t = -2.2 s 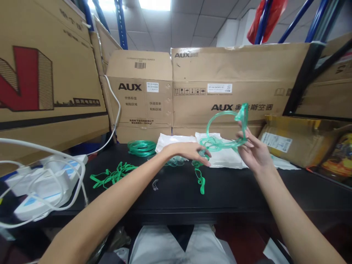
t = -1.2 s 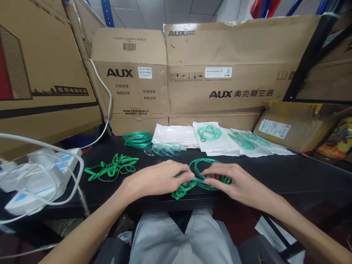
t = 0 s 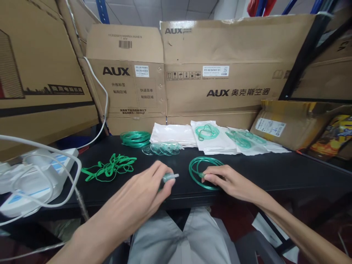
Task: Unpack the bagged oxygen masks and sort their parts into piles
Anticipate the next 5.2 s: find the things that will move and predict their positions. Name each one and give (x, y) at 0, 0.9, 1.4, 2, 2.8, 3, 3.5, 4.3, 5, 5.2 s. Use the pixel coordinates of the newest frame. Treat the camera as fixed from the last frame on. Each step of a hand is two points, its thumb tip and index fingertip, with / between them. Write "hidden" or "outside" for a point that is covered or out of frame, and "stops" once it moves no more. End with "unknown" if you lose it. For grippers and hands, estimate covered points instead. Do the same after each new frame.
coiled green oxygen tubing: (206, 172) (211, 173) (211, 177) (207, 191) (146, 120) (136, 113) (135, 136) (130, 135) hidden hidden
clear oxygen mask: (167, 177) (172, 169) (174, 164) (174, 164) (174, 164) (174, 164) (174, 164) (186, 157) (180, 145) (184, 146)
left hand: (175, 180)/(175, 177) (204, 172)/(204, 168) (208, 195)/(215, 186) (208, 202)/(218, 215) (147, 129)/(150, 132) (136, 118)/(137, 122) (136, 131)/(131, 133) (180, 152)/(189, 150) (179, 143)/(176, 140) (189, 152)/(188, 152)
right hand: (206, 178)/(207, 186) (217, 187)/(204, 180) (224, 201)/(213, 185) (226, 218)/(210, 206) (246, 199)/(234, 190) (243, 199)/(231, 189) (237, 199)/(226, 194) (190, 145)/(183, 151) (186, 146)/(184, 141) (187, 147)/(186, 141)

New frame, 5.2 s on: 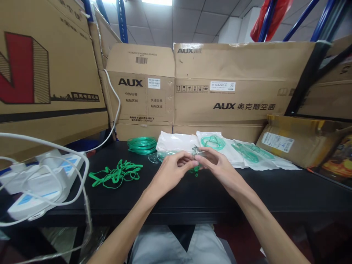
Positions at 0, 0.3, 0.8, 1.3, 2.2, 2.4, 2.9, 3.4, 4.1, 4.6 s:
clear oxygen mask: (196, 155) (199, 161) (201, 162) (203, 164) (204, 165) (202, 164) (209, 165) (245, 141) (227, 157) (222, 159)
green elastic strap: (196, 169) (202, 173) (203, 166) (202, 177) (203, 185) (202, 178) (195, 190) (197, 188) (203, 185) (129, 156)
left hand: (198, 162)/(197, 162) (204, 171)/(200, 176) (191, 159)/(189, 162) (201, 168)/(201, 169) (203, 169)/(204, 172) (201, 170)/(200, 180) (201, 170)/(201, 180) (202, 186)/(200, 189) (203, 184)/(205, 186) (135, 156)/(133, 156)
right hand: (196, 156)/(195, 150) (200, 163)/(198, 155) unknown

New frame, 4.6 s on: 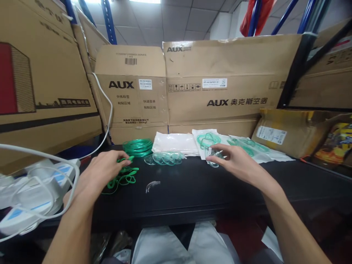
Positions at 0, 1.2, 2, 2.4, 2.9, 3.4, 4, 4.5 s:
clear oxygen mask: (215, 157) (190, 157) (191, 162) (192, 161) (195, 167) (194, 164) (205, 182) (205, 182)
small metal nose clip: (210, 151) (189, 155) (190, 154) (191, 153) (191, 162) (183, 162) (154, 187) (153, 182)
left hand: (130, 159)/(129, 160) (187, 158)/(190, 163) (192, 158)/(192, 159) (191, 157)/(192, 159) (192, 168)/(198, 158) (191, 170)/(191, 159) (162, 194)/(164, 186) (161, 182)/(160, 177)
right hand: (207, 156)/(209, 150) (193, 160)/(188, 147) (192, 156)/(187, 147) (193, 157)/(188, 149) (192, 161)/(188, 157) (194, 166)/(191, 160) (207, 186)/(205, 176) (207, 186)/(205, 175)

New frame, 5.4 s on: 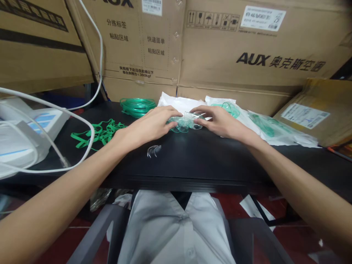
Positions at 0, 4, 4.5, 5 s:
white and clear plastic bag: (228, 110) hidden (257, 101) (242, 121)
coiled green oxygen tubing: (227, 109) hidden (252, 90) (235, 119)
clear oxygen mask: hidden hidden (256, 90) (237, 111)
green elastic strap: hidden hidden (252, 93) (247, 134)

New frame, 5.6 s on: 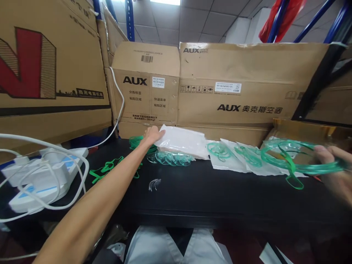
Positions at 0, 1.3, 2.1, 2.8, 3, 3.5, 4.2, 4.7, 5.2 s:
coiled green oxygen tubing: hidden (216, 185) (214, 186) (218, 197) (220, 200) (222, 186) (221, 188) (236, 182) (236, 163)
clear oxygen mask: hidden (204, 172) (208, 173) (204, 174) (205, 178) (189, 178) (198, 172) (198, 170) (192, 172)
green elastic strap: hidden (220, 201) (221, 209) (217, 211) (216, 214) (198, 211) (206, 210) (205, 207) (206, 186)
left hand: (166, 130)/(161, 130) (175, 141)/(174, 137) (172, 144)/(174, 139) (219, 179)/(211, 181) (213, 177)/(211, 181) (200, 180)/(197, 183) (206, 170)/(205, 171) (212, 168)/(208, 165) (219, 147)/(213, 153)

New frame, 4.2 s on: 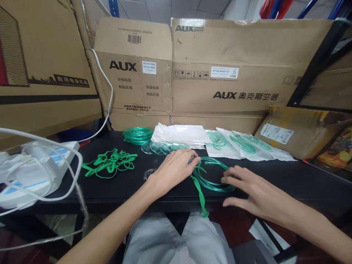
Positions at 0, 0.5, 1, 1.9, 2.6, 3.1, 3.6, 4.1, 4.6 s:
coiled green oxygen tubing: (215, 175) (229, 168) (229, 149) (137, 131) (134, 131) hidden hidden hidden hidden
clear oxygen mask: (193, 161) (192, 159) (187, 161) (187, 161) (193, 162) (191, 155) (195, 150) (207, 148) (206, 148)
green elastic strap: (201, 195) (199, 193) (200, 173) (200, 173) (201, 180) (181, 180) (196, 157) (202, 158) (184, 141)
left hand: (200, 158)/(199, 160) (207, 156)/(202, 153) (213, 135)/(207, 141) (144, 118)/(140, 118) (191, 167)/(189, 160) (196, 158)/(196, 160) (196, 159)/(193, 154) (191, 156)/(190, 159) (179, 143)/(180, 144)
right hand: (225, 197)/(221, 184) (249, 162)/(238, 167) (236, 133)/(234, 133) (218, 145)/(213, 145) (198, 154)/(200, 160) (194, 148)/(189, 155) (198, 149)/(195, 144) (202, 151)/(205, 152) (201, 155)/(203, 149)

